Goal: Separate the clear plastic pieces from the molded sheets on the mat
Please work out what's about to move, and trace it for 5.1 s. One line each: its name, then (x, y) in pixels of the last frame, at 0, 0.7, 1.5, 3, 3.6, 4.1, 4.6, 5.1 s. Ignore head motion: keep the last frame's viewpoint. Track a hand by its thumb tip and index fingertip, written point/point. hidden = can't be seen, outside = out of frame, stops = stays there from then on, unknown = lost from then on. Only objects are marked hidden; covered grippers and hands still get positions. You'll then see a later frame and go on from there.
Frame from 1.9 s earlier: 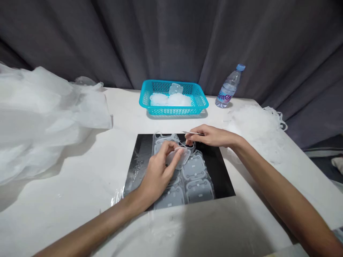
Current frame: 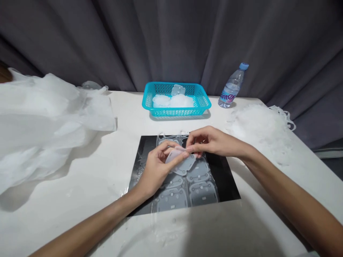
red-handled thread snips: hidden (215, 136) (203, 157) (203, 163) (202, 162) (207, 155) (223, 133) (218, 132)
clear plastic piece: (181, 161) (181, 164) (182, 165) (187, 168) (186, 166) (186, 166) (185, 164) (183, 162)
left hand: (188, 154)/(181, 152) (191, 162)/(192, 162) (192, 164)/(191, 166) (192, 171)/(196, 168) (192, 170)/(196, 167) (193, 170)/(196, 168) (195, 162)/(193, 165) (182, 146)/(190, 153)
right hand: (184, 153)/(189, 154) (216, 140)/(216, 138) (207, 163)/(199, 158) (207, 163)/(196, 159) (206, 164)/(196, 160) (210, 156)/(211, 167) (220, 136)/(219, 128) (217, 139)/(214, 131)

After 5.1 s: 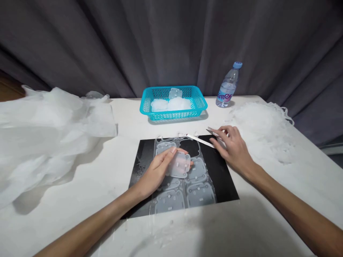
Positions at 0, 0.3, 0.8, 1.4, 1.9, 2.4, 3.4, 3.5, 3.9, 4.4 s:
white craft knife: (200, 141) (200, 141) (202, 147) (220, 144) (223, 142) (222, 143) (224, 140) (223, 146) (178, 178) (163, 186)
clear plastic piece: (179, 164) (177, 161) (177, 158) (176, 155) (176, 154) (176, 154) hidden hidden hidden hidden
left hand: (177, 148)/(186, 155) (167, 141)/(185, 148) (153, 136)/(183, 145) (146, 134)/(181, 141) (149, 133)/(181, 140) (149, 132)/(181, 140) (163, 171)/(169, 157) (163, 173)/(169, 158) (165, 179)/(169, 159) (166, 179)/(169, 159)
right hand: (213, 140)/(211, 132) (208, 146)/(206, 145) (209, 155)/(215, 154) (216, 147)/(220, 149) (217, 146)/(218, 149) (215, 143)/(220, 151) (215, 144)/(214, 151) (208, 153)/(211, 157) (172, 170)/(170, 171) (165, 172)/(165, 175)

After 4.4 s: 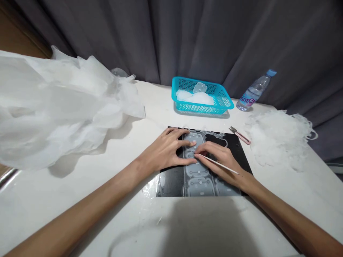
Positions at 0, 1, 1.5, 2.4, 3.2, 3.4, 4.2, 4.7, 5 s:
white craft knife: (217, 163) (215, 165) (219, 161) (223, 158) (220, 157) (224, 156) stops
right hand: (199, 156)/(197, 158) (198, 157)/(196, 159) (199, 155)/(198, 158) (203, 155)/(200, 156) (201, 154)/(198, 155) (203, 154)/(201, 155) (207, 154)/(204, 156) (207, 153)/(206, 154) (205, 153)/(204, 155)

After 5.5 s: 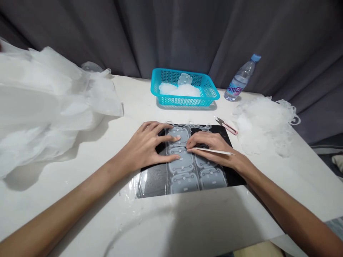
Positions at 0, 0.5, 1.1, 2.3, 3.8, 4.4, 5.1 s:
white craft knife: (211, 151) (212, 151) (207, 154) (188, 164) (189, 157) (187, 156) (189, 159)
clear plastic piece: (178, 136) (178, 136) (178, 136) (178, 136) (171, 135) (171, 136) (174, 137)
left hand: (179, 158)/(179, 139) (179, 159)/(179, 139) (179, 159)/(178, 139) (176, 161)/(175, 139) (175, 144)/(173, 148) (177, 144)/(177, 148) (176, 147)/(171, 153)
right hand: (190, 150)/(190, 151) (192, 149)/(191, 151) (188, 151)/(187, 153) (178, 148)/(175, 149) (179, 142)/(176, 140) (179, 142)/(175, 137) (182, 144)/(177, 143)

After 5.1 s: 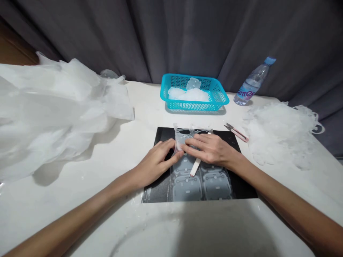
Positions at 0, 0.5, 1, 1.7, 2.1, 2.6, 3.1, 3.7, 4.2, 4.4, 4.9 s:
white craft knife: (196, 165) (195, 162) (197, 164) (197, 164) (198, 165) (193, 165) (185, 178) (198, 166) (198, 168) (197, 169) (193, 169)
clear molded plastic sheet: (201, 173) (201, 173) (201, 173) (201, 173) (201, 175) (199, 176) (198, 179) (199, 175) stops
left hand: (184, 152)/(178, 157) (185, 152)/(181, 157) (186, 152)/(180, 157) (182, 143)/(177, 154) (183, 144)/(182, 150) (185, 146)/(181, 153) (183, 139)/(181, 148) (182, 141)/(178, 153) (181, 141)/(177, 152) (180, 141)/(176, 152) (183, 143)/(184, 149)
right hand: (190, 149)/(185, 148) (185, 148)/(188, 148) (188, 149)/(186, 148) (189, 149)/(189, 148) (190, 150)/(187, 150) (186, 152)/(188, 158) (181, 157)/(182, 161) (190, 147)/(186, 146) (190, 149)/(186, 147) (191, 150)/(185, 147) (185, 153)/(184, 148)

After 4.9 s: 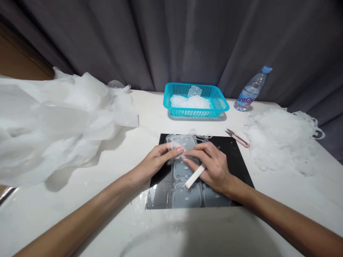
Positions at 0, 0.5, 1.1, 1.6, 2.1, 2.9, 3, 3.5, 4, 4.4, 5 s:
white craft knife: (196, 175) (197, 156) (206, 154) (201, 151) (207, 153) (203, 162) (203, 166) (219, 133) (208, 159) (200, 151) (209, 140)
clear plastic piece: (180, 143) (177, 147) (180, 148) (184, 158) (182, 152) (190, 148) (190, 149) (205, 136) (185, 166) (187, 169) (185, 160)
left hand: (185, 150)/(187, 155) (186, 152)/(183, 150) (188, 154)/(186, 155) (197, 166)/(192, 170) (191, 157)/(189, 162) (188, 155)/(185, 161) (188, 155)/(186, 163) (184, 151)/(176, 158) (190, 155)/(190, 151) (192, 160)/(184, 163) (185, 152)/(181, 154)
right hand: (187, 159)/(186, 154) (191, 158)/(191, 159) (195, 157)/(194, 157) (197, 153)/(200, 155) (199, 152)/(203, 149) (195, 155)/(189, 151) (193, 158)/(185, 157) (208, 128)/(210, 130) (194, 148)/(193, 148) (189, 157)/(190, 160) (200, 141)/(197, 143)

